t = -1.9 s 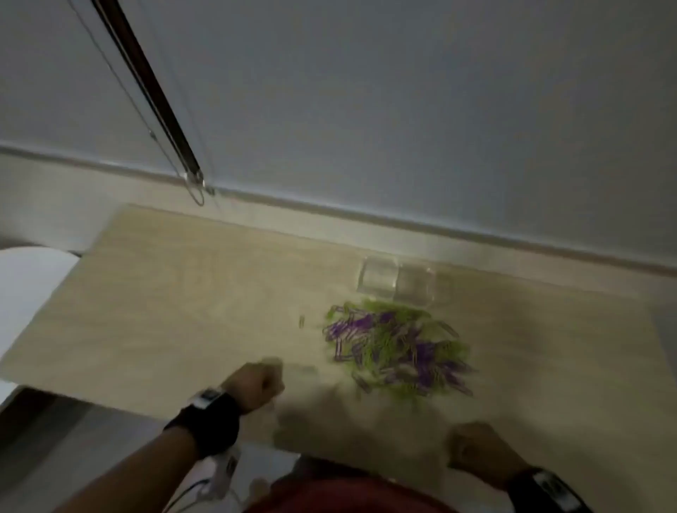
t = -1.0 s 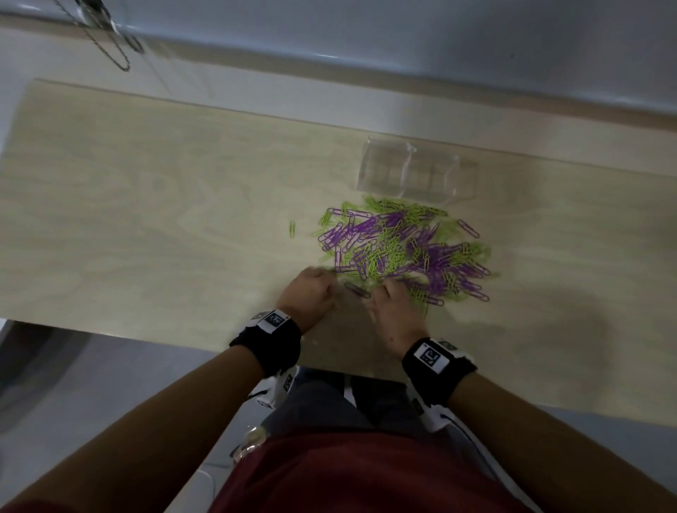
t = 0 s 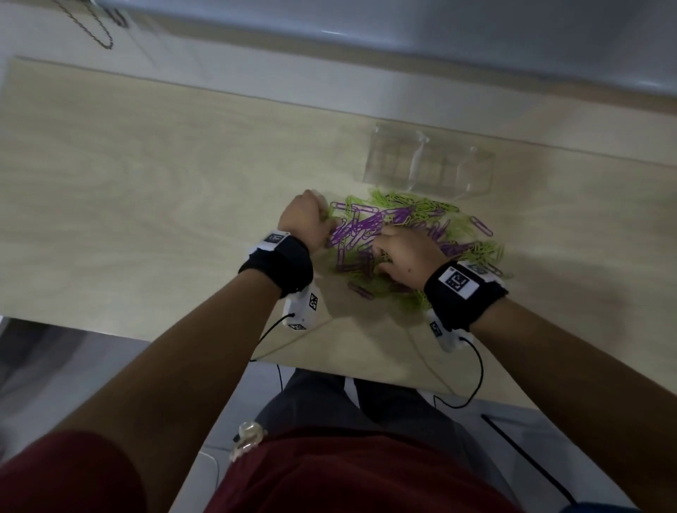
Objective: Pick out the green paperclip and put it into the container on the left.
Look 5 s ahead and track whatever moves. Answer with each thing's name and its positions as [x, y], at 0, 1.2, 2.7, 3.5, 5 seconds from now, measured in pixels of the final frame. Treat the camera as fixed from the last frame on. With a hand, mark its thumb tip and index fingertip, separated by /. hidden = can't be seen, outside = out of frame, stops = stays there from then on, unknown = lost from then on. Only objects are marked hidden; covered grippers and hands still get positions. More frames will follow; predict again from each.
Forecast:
bunch of green paperclips: hidden [382, 161] [400, 146] [388, 160] [388, 160]
bunch of purple paperclips: [354, 228] [354, 228] [354, 228] [354, 228] [290, 167]
left hand: [340, 216]/[321, 217] [359, 144]/[362, 135] [383, 135]/[393, 130] [324, 186]/[317, 187] [312, 200]/[322, 197]
right hand: [377, 266]/[380, 254] [399, 156]/[386, 145] [423, 128]/[425, 113] [372, 224]/[379, 221] [371, 231]/[375, 229]

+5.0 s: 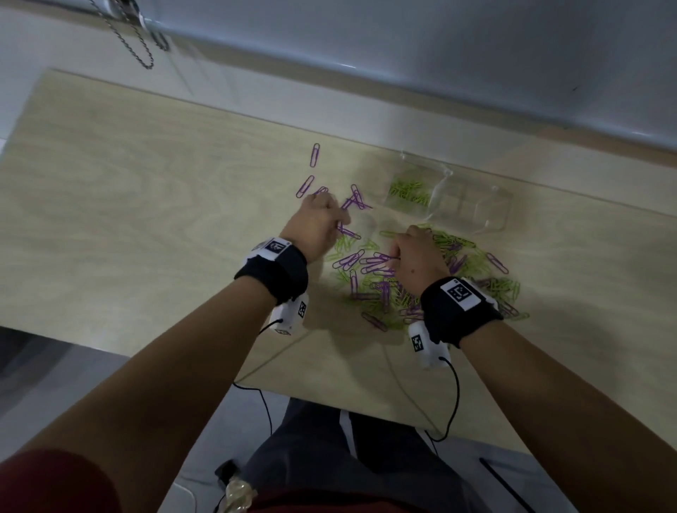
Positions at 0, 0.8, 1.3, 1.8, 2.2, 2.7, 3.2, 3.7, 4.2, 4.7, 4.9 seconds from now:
left hand: [333, 226]/[343, 224] [361, 267]/[349, 258] [350, 237]/[347, 237] [354, 254]/[350, 249] [340, 237]/[339, 238] [355, 297]/[363, 283] [365, 304]/[361, 291] [333, 225]/[325, 228] [349, 293]/[351, 286] [347, 249]/[343, 242] [325, 226]/[342, 214]
right hand: [390, 261]/[394, 259] [380, 263]/[388, 255] [396, 254]/[400, 261] [378, 268]/[381, 263] [388, 242]/[386, 242] [385, 291]/[387, 275] [398, 277]/[403, 273] [396, 245]/[387, 241] [390, 298]/[401, 293] [407, 276]/[409, 266] [403, 265]/[394, 266]

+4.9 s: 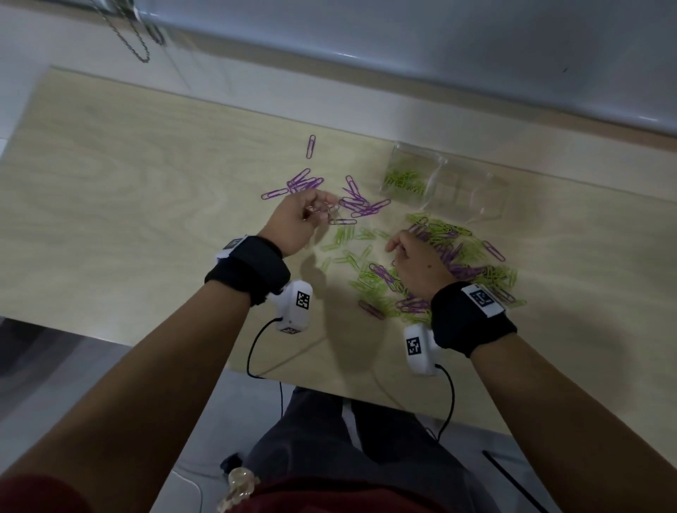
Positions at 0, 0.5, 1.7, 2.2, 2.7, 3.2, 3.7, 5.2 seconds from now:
bunch of green paperclips: hidden hidden hidden [320, 269] [320, 269] [327, 275] [343, 274] hidden
left hand: [319, 214]/[335, 202] [301, 213]/[329, 211] [347, 256]/[358, 236] [303, 249]/[300, 236] [342, 268]/[349, 252] [346, 303]/[324, 258] [350, 284]/[353, 265] [376, 204]/[382, 200]
right hand: [396, 253]/[388, 253] [387, 258]/[388, 260] [383, 261]/[382, 263] [387, 259]/[382, 259] [395, 253]/[385, 236] [376, 272]/[365, 242] [374, 277]/[369, 271] [446, 219]/[436, 213]

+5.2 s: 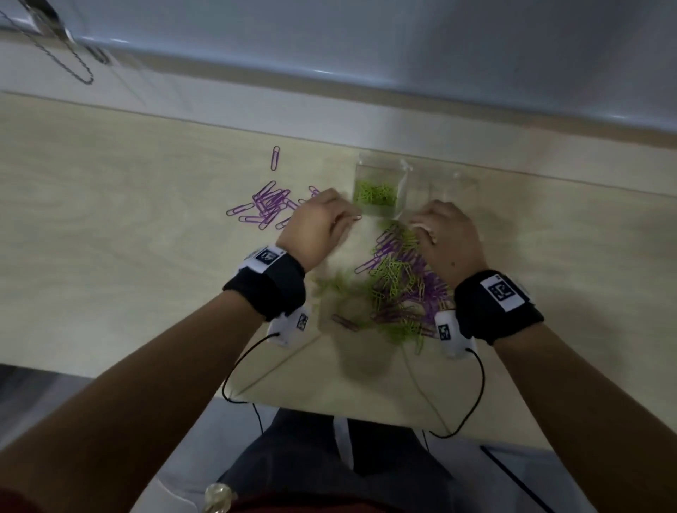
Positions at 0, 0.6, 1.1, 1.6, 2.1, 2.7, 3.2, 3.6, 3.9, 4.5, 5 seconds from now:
left hand: [346, 219]/[352, 214] [365, 273]/[358, 270] [314, 218]/[323, 212] [376, 231]/[378, 230] [376, 244]/[377, 244] [342, 331]/[343, 318] [317, 239]/[310, 231] [372, 297]/[368, 290] [331, 284]/[332, 275] [361, 299]/[358, 293] [312, 240]/[304, 228]
right hand: [419, 228]/[409, 223] [397, 257]/[391, 252] [356, 221]/[356, 222] [404, 248]/[401, 241] [414, 243]/[405, 234] [385, 313]/[372, 292] [408, 281]/[400, 284] [436, 294]/[419, 282] [394, 312]/[393, 311] [402, 311]/[392, 309] [404, 295]/[401, 294]

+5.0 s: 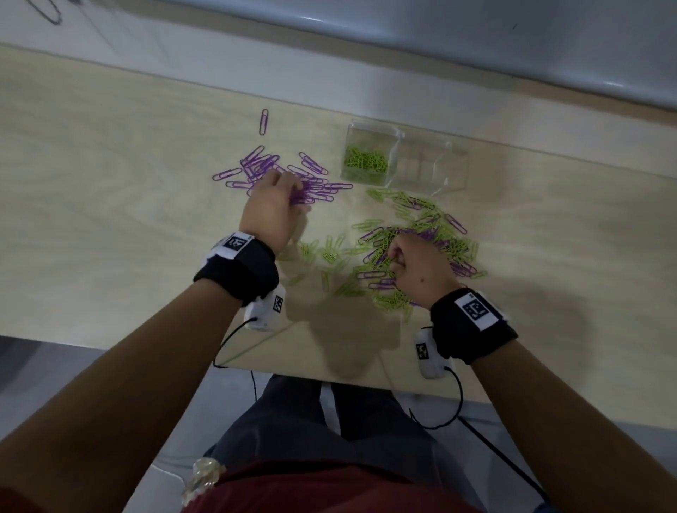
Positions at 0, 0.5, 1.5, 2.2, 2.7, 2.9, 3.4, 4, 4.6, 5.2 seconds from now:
tangled purple paperclips: hidden hidden [334, 216] [318, 208] [312, 198] [311, 198] [323, 209] [322, 190] [313, 193] [318, 197]
left hand: [306, 207]/[298, 194] [365, 274]/[371, 265] [290, 192]/[297, 190] [302, 207]/[308, 198] [301, 198]/[300, 194] [300, 198]/[300, 196] [306, 213]/[304, 219] [306, 196]/[312, 201] [305, 191]/[311, 196] [306, 196]/[314, 197]
right hand: [397, 263]/[395, 262] [402, 273]/[410, 270] [324, 171]/[327, 177] [319, 224]/[318, 220] [327, 247]/[324, 234] [325, 236]/[322, 219] [339, 235]/[343, 235] [326, 211]/[333, 191] [330, 190]/[325, 195] [340, 199]/[327, 186]

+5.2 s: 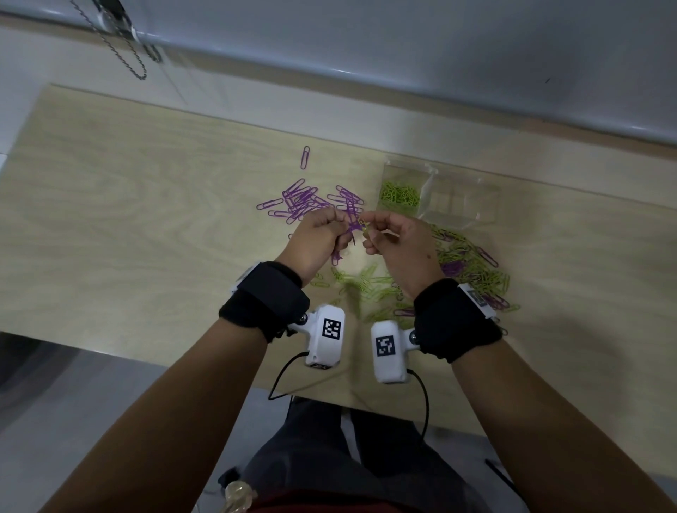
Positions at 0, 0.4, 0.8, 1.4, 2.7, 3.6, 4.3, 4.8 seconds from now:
bunch of green paperclips: [363, 286] [363, 286] [363, 286] [363, 286] [363, 286] [363, 286] [351, 277] [353, 289]
tangled purple paperclips: [354, 227] [351, 231] [354, 234] [355, 241] [359, 235] [334, 210] hidden hidden
left hand: [341, 226]/[349, 227] [341, 231]/[345, 227] [343, 235]/[342, 229] [351, 232]/[356, 232] [345, 236]/[364, 232] [318, 210]/[329, 210] [351, 317]/[325, 278] [357, 302]/[352, 296]
right hand: [374, 230]/[362, 217] [369, 229]/[360, 215] [379, 223]/[370, 206] [372, 229]/[374, 200] [396, 217]/[392, 202] [396, 217]/[396, 211] [373, 277]/[369, 258] [375, 297]/[376, 294]

